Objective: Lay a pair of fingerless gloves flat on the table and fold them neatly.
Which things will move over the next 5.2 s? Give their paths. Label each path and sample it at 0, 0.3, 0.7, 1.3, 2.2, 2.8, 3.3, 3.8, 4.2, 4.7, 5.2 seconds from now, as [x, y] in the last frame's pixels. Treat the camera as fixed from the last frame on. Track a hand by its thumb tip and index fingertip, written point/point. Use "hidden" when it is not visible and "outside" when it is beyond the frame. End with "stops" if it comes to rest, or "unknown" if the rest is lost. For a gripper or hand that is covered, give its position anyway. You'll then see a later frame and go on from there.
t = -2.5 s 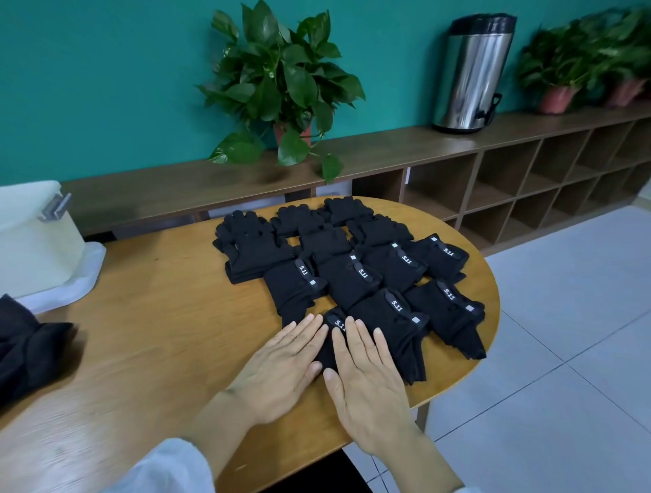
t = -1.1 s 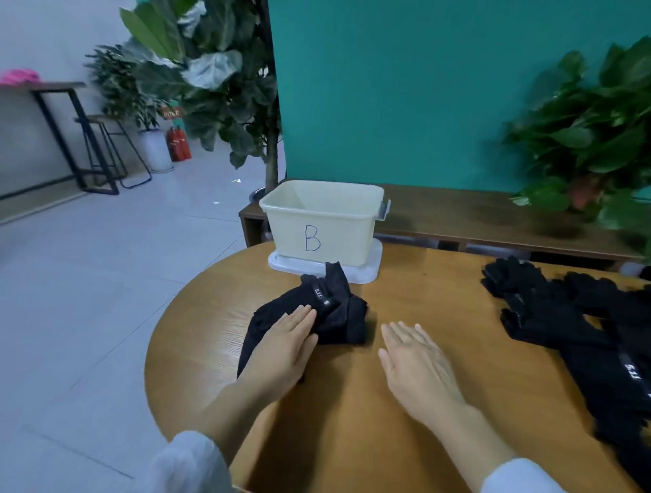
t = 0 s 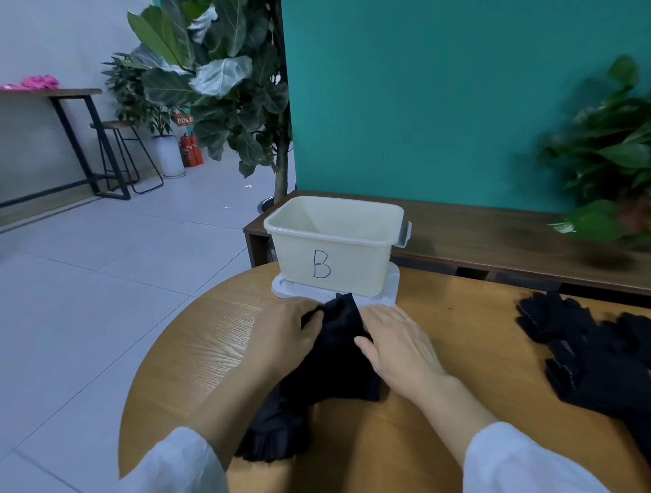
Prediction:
black fingerless glove: [334, 330] [340, 318] [452, 366] [554, 392] [518, 403] outside outside outside outside stops
left hand: [321, 309]/[325, 318] [331, 289]/[342, 298] [420, 316]/[438, 324] [552, 370]/[544, 338] [519, 371]/[521, 365] outside outside/[496, 441] outside/[493, 439] [381, 426]/[378, 383] [347, 344]/[346, 346] [361, 354]/[368, 342]
right hand: [353, 327]/[356, 299] [380, 307]/[395, 260] [502, 341]/[506, 339] [567, 348]/[569, 354] [575, 397]/[608, 414] outside outside/[538, 445] outside/[533, 460] [498, 433]/[482, 397] [402, 378]/[410, 374] [372, 366]/[385, 351]

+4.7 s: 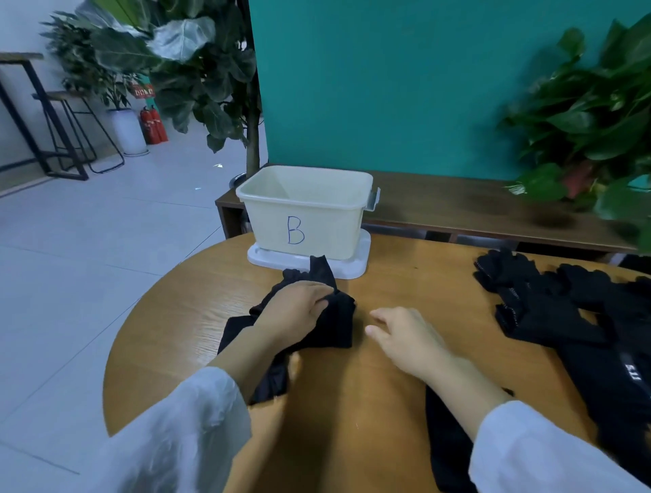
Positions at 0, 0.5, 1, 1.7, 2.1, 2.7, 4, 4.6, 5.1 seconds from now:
black fingerless glove: [331, 320] [327, 319] [331, 295] [504, 363] [555, 362] [530, 341] [505, 449] [505, 455] [504, 458]
left hand: [321, 299]/[320, 302] [335, 310]/[341, 299] [331, 274]/[331, 271] [424, 282]/[434, 283] [476, 303]/[477, 301] [461, 312]/[461, 313] [425, 451]/[445, 441] [480, 416]/[462, 360] [454, 413]/[422, 351]
right hand: [370, 324]/[378, 322] [345, 318]/[357, 306] [351, 309]/[367, 297] [485, 286]/[481, 302] [526, 315]/[528, 315] [513, 323]/[518, 322] outside/[493, 461] [478, 418]/[480, 371] [506, 424]/[513, 374]

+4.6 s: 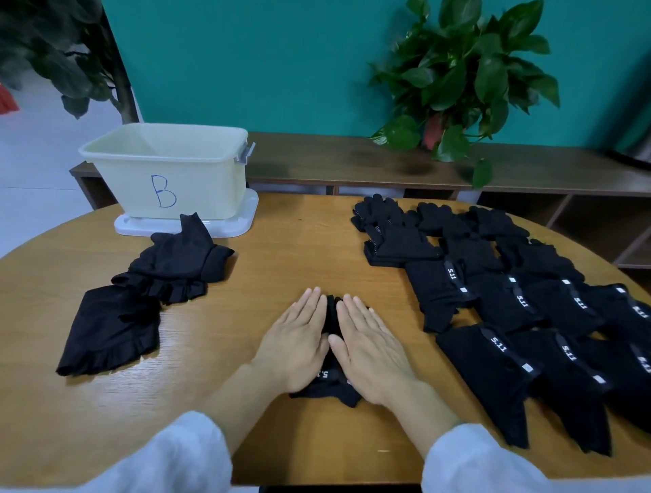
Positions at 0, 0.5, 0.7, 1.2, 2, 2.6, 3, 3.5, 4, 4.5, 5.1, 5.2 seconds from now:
black fingerless glove: [332, 346] [327, 343] [325, 344] [327, 342] [329, 340] [331, 320] [327, 313] [326, 308] [357, 322] [387, 305] [389, 285] [389, 285]
left hand: [332, 327]/[325, 288] [305, 327]/[288, 286] [304, 345]/[297, 295] [309, 394]/[309, 334] [309, 379]/[313, 370] [306, 324]/[306, 326] [303, 301]/[291, 310] [313, 311]/[315, 301] [349, 324]/[343, 301] [377, 294]/[382, 267] [361, 291]/[356, 264] [343, 298]/[334, 266]
right hand: [331, 329]/[338, 294] [351, 328]/[364, 291] [346, 340]/[358, 291] [338, 387]/[346, 325] [347, 401]/[338, 331] [354, 322]/[366, 328] [352, 298]/[366, 314] [358, 303]/[342, 291] [384, 367]/[378, 354] [411, 331]/[398, 320] [419, 326]/[416, 303] [410, 336]/[411, 300]

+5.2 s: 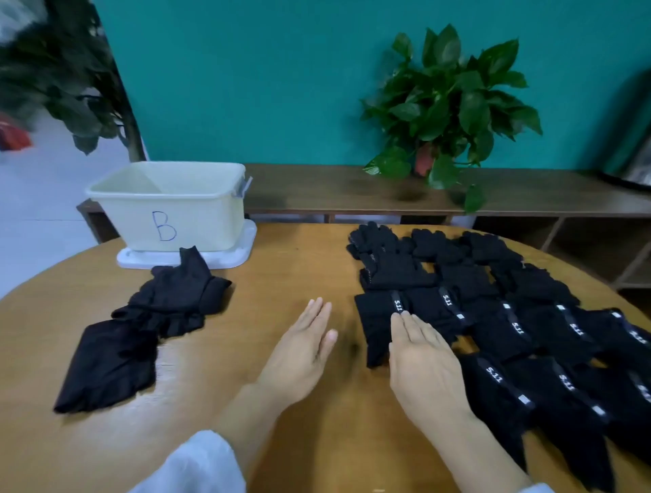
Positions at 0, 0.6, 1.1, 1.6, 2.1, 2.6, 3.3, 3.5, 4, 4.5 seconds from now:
black fingerless glove: [184, 288] [184, 288] [184, 288] [186, 279] [202, 275] [237, 286] [304, 387] [296, 401] [302, 404] [306, 385]
left hand: [336, 328]/[328, 296] [186, 319]/[188, 286] [205, 333]/[218, 301] [219, 317]/[219, 302] [195, 291]/[204, 286] [231, 309]/[223, 262] [263, 443]/[288, 423] [236, 479]/[281, 408] [296, 424]/[288, 358] [284, 392]/[275, 339]
right hand: [405, 365]/[405, 328] [260, 346]/[244, 310] [245, 315]/[215, 288] [222, 310]/[213, 299] [232, 305]/[211, 273] [253, 276]/[251, 272] [326, 426]/[321, 431] [336, 443]/[327, 441] [294, 421]/[301, 358] [305, 384]/[302, 339]

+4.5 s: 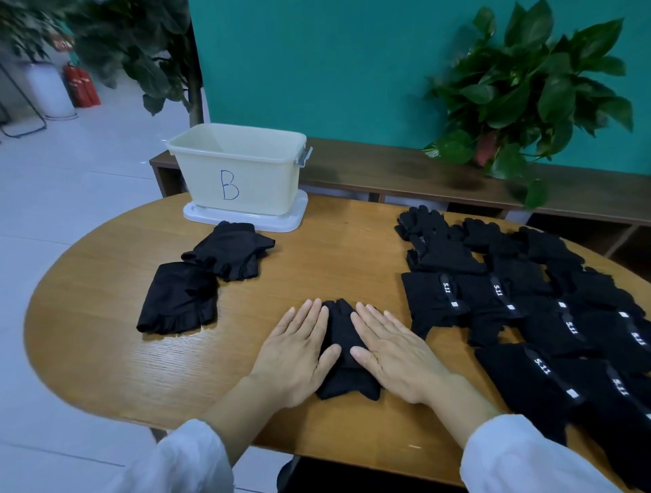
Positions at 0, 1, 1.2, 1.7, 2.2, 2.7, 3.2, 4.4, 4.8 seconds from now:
black fingerless glove: [344, 351] [350, 363] stops
black fingerless glove: [232, 250] [239, 252] [242, 256] [241, 256] [241, 225] [313, 248] [345, 254] [343, 336] [344, 337]
left hand: [337, 345]/[326, 300] [212, 228]/[218, 223] [220, 232]/[221, 232] [222, 228]/[219, 224] [220, 199]/[228, 197] [287, 211]/[296, 208] [324, 233]/[333, 227] [322, 376]/[337, 370] [318, 376]/[337, 373]
right hand: [355, 343]/[351, 305] [253, 229]/[262, 233] [245, 226]/[261, 232] [242, 228]/[249, 216] [255, 209]/[252, 202] [330, 216]/[328, 211] [362, 237]/[359, 232] [385, 398]/[368, 366] [386, 398]/[368, 372]

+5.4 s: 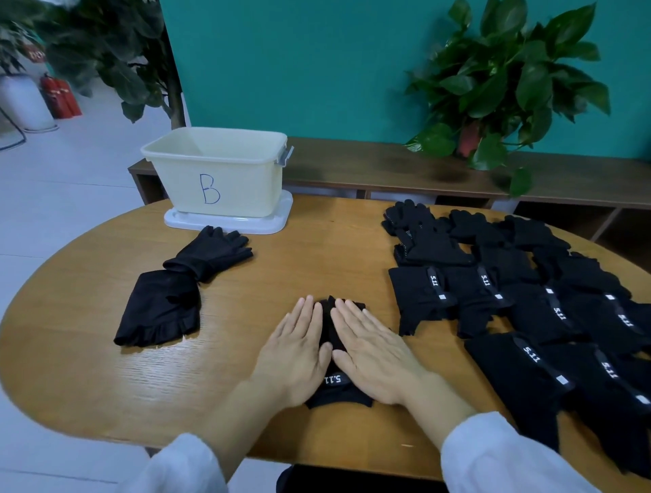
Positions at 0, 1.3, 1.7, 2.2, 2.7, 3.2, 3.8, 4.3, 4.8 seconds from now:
black fingerless glove: [346, 401] [332, 414] hidden hidden hidden hidden hidden hidden hidden
black fingerless glove: [333, 351] [337, 358] [343, 329] [343, 330] [341, 330] [364, 362] [431, 379] [434, 377] [434, 361]
left hand: [333, 337]/[318, 297] [320, 437]/[328, 368] [313, 323]/[313, 336] [313, 316]/[298, 335] [333, 333]/[334, 298] [356, 393]/[364, 343] [421, 371]/[452, 349] [444, 403]/[442, 348] [433, 378]/[440, 333]
right hand: [334, 347]/[331, 303] [356, 406]/[348, 367] [364, 323]/[375, 325] [355, 342]/[379, 342] [342, 352]/[347, 310] [369, 394]/[381, 370] [445, 423]/[462, 397] [456, 413]/[459, 385] [457, 390]/[449, 378]

